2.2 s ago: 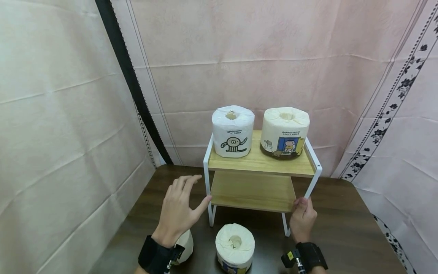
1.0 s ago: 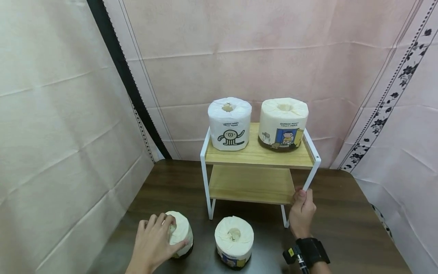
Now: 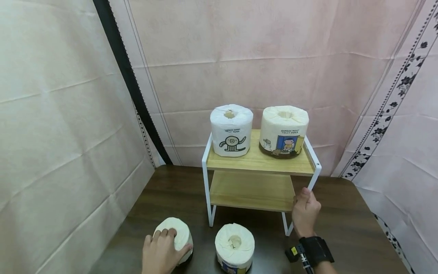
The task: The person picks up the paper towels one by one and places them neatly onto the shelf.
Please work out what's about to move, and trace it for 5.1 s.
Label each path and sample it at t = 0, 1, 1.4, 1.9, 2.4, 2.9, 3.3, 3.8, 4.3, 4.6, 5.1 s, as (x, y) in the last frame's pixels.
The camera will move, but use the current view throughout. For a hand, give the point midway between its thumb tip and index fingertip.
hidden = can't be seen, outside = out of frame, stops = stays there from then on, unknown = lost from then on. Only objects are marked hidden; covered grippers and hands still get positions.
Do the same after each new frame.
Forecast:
cream wrapped paper roll: (174, 241) (179, 240) (184, 234) (191, 225) (204, 221) (220, 217) (227, 210) (228, 201) (231, 194) (231, 192) (233, 189)
left hand: (182, 242) (184, 242) (187, 236) (193, 229) (207, 225) (222, 219) (229, 211) (232, 200) (234, 190) (235, 186) (238, 183)

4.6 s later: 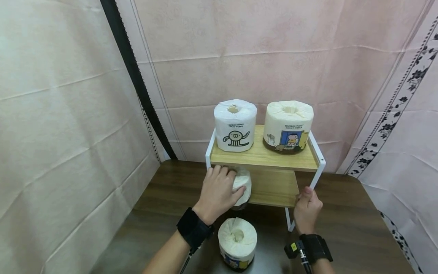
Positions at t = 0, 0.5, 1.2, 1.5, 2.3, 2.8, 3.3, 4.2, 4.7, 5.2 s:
cream wrapped paper roll: (234, 187) (236, 184) (236, 185) (236, 185) (234, 182) (233, 182) (234, 181) stops
left hand: (238, 182) (241, 179) (227, 178) (227, 179) (229, 182) (228, 181) (227, 178) (229, 174) (228, 181) (220, 180)

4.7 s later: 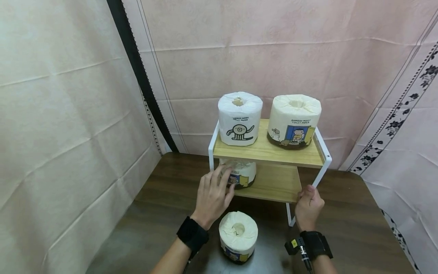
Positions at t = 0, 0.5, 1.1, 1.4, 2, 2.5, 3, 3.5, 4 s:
left hand: (231, 177) (223, 175) (209, 163) (209, 163) (211, 172) stops
right hand: (304, 190) (305, 191) (304, 191) (304, 191) (306, 191) (308, 188) (310, 192) (287, 203) (253, 227)

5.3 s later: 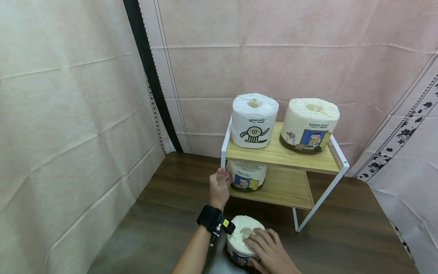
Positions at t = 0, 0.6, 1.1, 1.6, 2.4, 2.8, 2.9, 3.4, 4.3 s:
cream wrapped paper roll: (246, 241) (259, 239) (267, 235) (274, 230) (285, 215) (287, 209) (290, 206) (295, 194) (289, 186)
right hand: (243, 250) (257, 247) (267, 242) (274, 236) (288, 223) (290, 215) (292, 213) (298, 197) (287, 183)

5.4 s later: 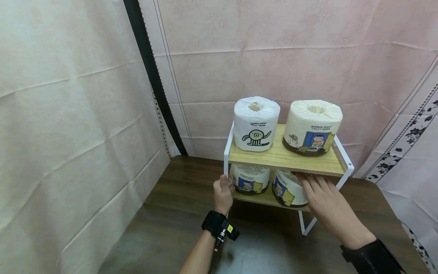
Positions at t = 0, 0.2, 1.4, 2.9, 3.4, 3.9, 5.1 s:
right hand: (303, 186) (304, 185) (295, 185) (298, 187) (290, 184) (288, 185) (300, 186)

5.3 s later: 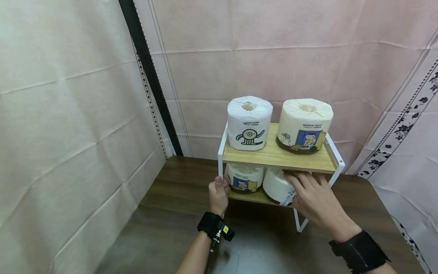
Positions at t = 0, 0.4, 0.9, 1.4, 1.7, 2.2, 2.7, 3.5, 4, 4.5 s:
right hand: (291, 184) (287, 182) (289, 183) (296, 184) (295, 184) (289, 183) (282, 182) (300, 181) (300, 184) (294, 181)

